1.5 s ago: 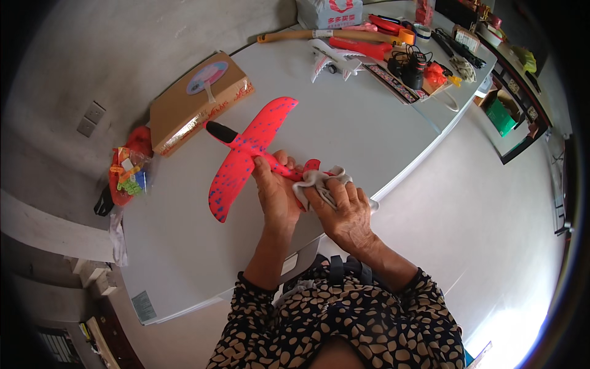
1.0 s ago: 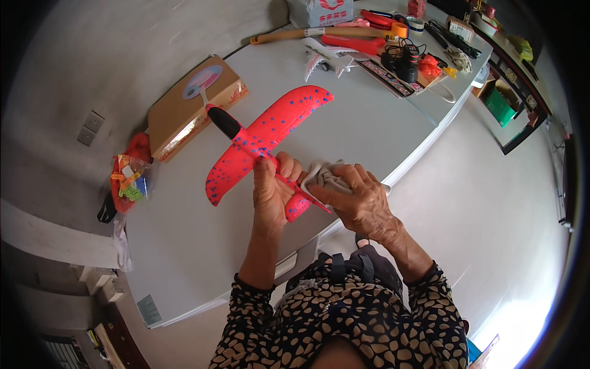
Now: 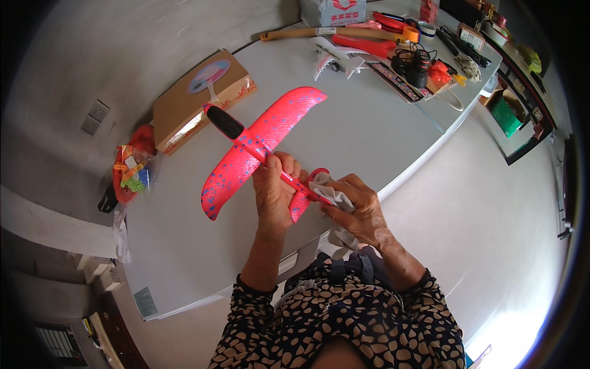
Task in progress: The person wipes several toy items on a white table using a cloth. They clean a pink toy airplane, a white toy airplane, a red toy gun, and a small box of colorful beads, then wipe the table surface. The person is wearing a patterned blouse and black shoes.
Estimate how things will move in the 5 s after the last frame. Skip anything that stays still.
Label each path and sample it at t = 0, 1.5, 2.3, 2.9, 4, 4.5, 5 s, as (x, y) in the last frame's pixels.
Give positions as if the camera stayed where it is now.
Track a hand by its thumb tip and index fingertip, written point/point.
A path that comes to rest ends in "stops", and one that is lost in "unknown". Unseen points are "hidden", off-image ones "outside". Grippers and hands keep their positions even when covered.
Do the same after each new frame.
pink foam toy airplane with blue spots: (254, 147) (232, 155) (180, 94) stops
white toy airliner with red stripes: (338, 57) (338, 57) (338, 57) (338, 57) (332, 66) (329, 102) (312, 138)
light gray cleaning cloth: (334, 199) (349, 141) (353, 133) (353, 133) (353, 133) (353, 133) (344, 178)
left hand: (271, 157)/(279, 163) (246, 166)/(250, 166) (172, 130)/(189, 127) (224, 158)/(220, 155) (307, 107)/(313, 110) (322, 120)/(326, 123) (303, 163)/(297, 160)
right hand: (326, 211)/(324, 188) (347, 158)/(334, 143) (220, 113)/(202, 106) (194, 113)/(186, 105) (335, 83)/(341, 86) (327, 142)/(329, 135) (348, 198)/(344, 168)

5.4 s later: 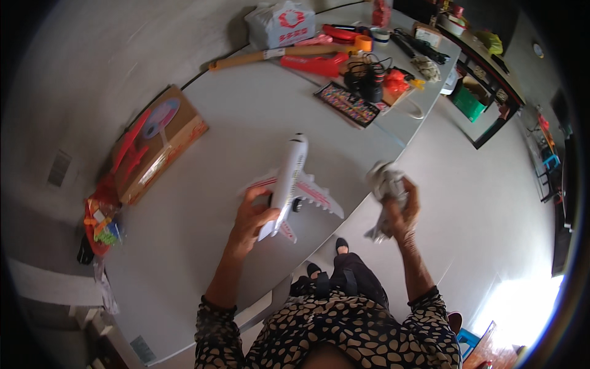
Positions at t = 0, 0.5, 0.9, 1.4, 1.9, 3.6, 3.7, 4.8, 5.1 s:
light gray cleaning cloth: (387, 189) (294, 182) (306, 153) (304, 149) (279, 186) (300, 207) (323, 220) (358, 197) (309, 185)
left hand: (278, 211)/(270, 191) (290, 214)/(278, 177) (291, 213)/(282, 177) (291, 212)/(283, 175) (290, 209)/(263, 171) (274, 186)/(271, 172) (276, 187)/(269, 171) (300, 177)/(274, 162) (296, 166)/(277, 169)
right hand: (390, 198)/(395, 181) (304, 192)/(294, 173) (318, 169)/(316, 150) (317, 161)/(310, 147) (293, 190)/(288, 184) (303, 225)/(301, 216) (304, 234)/(302, 229) (357, 207)/(352, 194) (317, 195)/(311, 183)

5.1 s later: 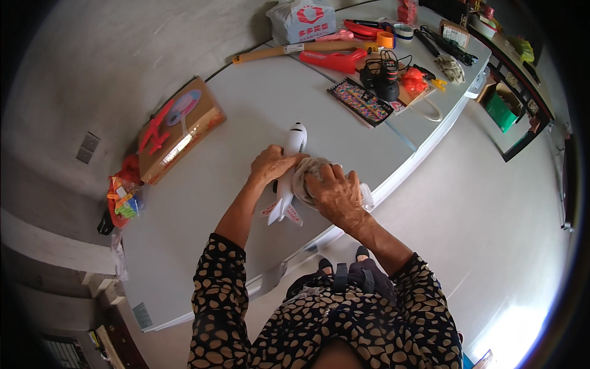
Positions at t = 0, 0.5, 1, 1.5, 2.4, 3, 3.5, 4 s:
white toy airliner with red stripes: (289, 173) (289, 171) (286, 173) (289, 171) (287, 168) (286, 169) (284, 169) (276, 177)
light gray cleaning cloth: (311, 180) (307, 189) (326, 222) (314, 204) (284, 224) (304, 222) (317, 216) (321, 211)
left hand: (304, 160)/(288, 162) (290, 151)/(283, 160) (288, 151)/(281, 163) (290, 151)/(282, 160) (286, 150)/(284, 156) (280, 151)/(275, 153) (274, 149)/(271, 153) (256, 165)/(267, 165)
right hand: (319, 190)/(315, 178) (313, 204)/(302, 191) (329, 227)/(322, 218) (323, 214)/(311, 206) (291, 236)/(279, 219) (309, 228)/(303, 215) (318, 228)/(318, 213) (320, 218)/(320, 199)

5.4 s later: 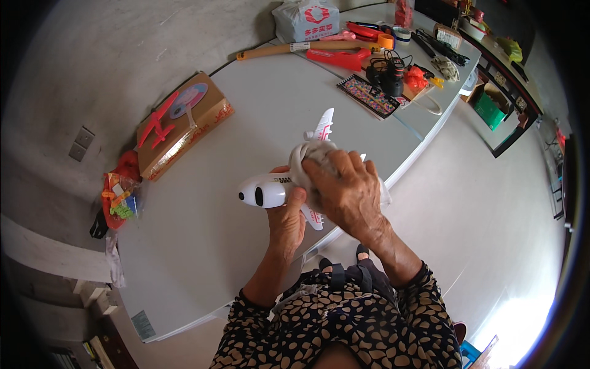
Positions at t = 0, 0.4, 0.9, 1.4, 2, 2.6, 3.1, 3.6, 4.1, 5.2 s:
white toy airliner with red stripes: (291, 187) (298, 182) (302, 182) (299, 176) (312, 179) (312, 180) (371, 210) (432, 239) (465, 245) (450, 228)
light gray cleaning cloth: (312, 163) (327, 157) (330, 181) (353, 172) (338, 168) (336, 174) (422, 184) (467, 201) (495, 214) (482, 186)
left hand: (302, 187)/(287, 166) (316, 188)/(296, 163) (329, 194)/(305, 161) (326, 186)/(304, 160) (341, 195)/(315, 164) (345, 196)/(311, 164) (378, 232)/(362, 189) (448, 239)/(441, 205) (477, 198)/(471, 206) (458, 176)/(461, 187)
right hand: (315, 187)/(309, 163) (340, 173)/(327, 147) (341, 198)/(337, 172) (357, 191)/(355, 170) (328, 168)/(325, 137) (331, 174)/(330, 141) (420, 175)/(417, 144) (472, 177)/(468, 169) (486, 230)/(494, 211) (473, 198)/(480, 183)

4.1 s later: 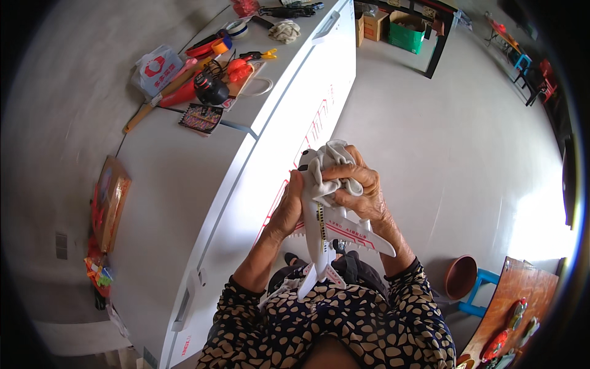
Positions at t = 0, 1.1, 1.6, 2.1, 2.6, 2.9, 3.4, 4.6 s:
white toy airliner with red stripes: (318, 221) (277, 213) (261, 215) (254, 217) (244, 220) (238, 218) (238, 221) (224, 230)
light gray cleaning cloth: (334, 173) (288, 154) (288, 186) (274, 188) (277, 195) (265, 201) (268, 193) (261, 230)
left hand: (289, 170)/(327, 168) (244, 164)/(284, 161) (225, 170)/(262, 165) (216, 175)/(259, 175) (201, 182)/(244, 176) (195, 184)/(236, 176) (193, 179)/(236, 176) (176, 188)/(223, 192)
right hand: (329, 197)/(323, 173) (283, 172)/(280, 153) (291, 199)/(281, 187) (281, 209)/(261, 194) (278, 206)/(262, 190) (259, 225)/(238, 214) (261, 225)/(238, 216) (265, 253)/(245, 238)

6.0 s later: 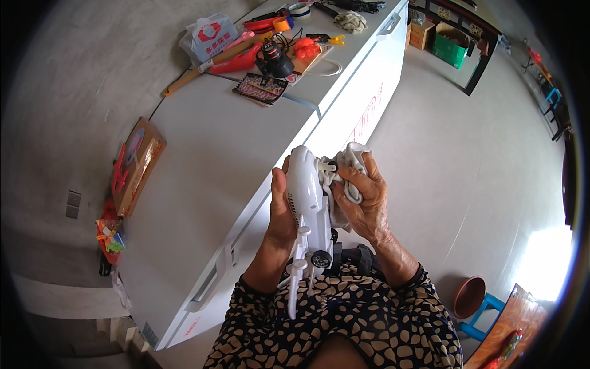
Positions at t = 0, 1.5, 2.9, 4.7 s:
white toy airliner with red stripes: (311, 217) (258, 178) (251, 166) (234, 154)
light gray cleaning cloth: (344, 177) (293, 190) (283, 165) (292, 157)
left hand: (267, 165)/(308, 159) (218, 139)/(255, 134) (205, 135)/(235, 125) (181, 140)/(208, 130)
right hand: (333, 190)/(327, 171) (300, 225)/(278, 202) (289, 194)/(266, 161) (300, 185)/(280, 168)

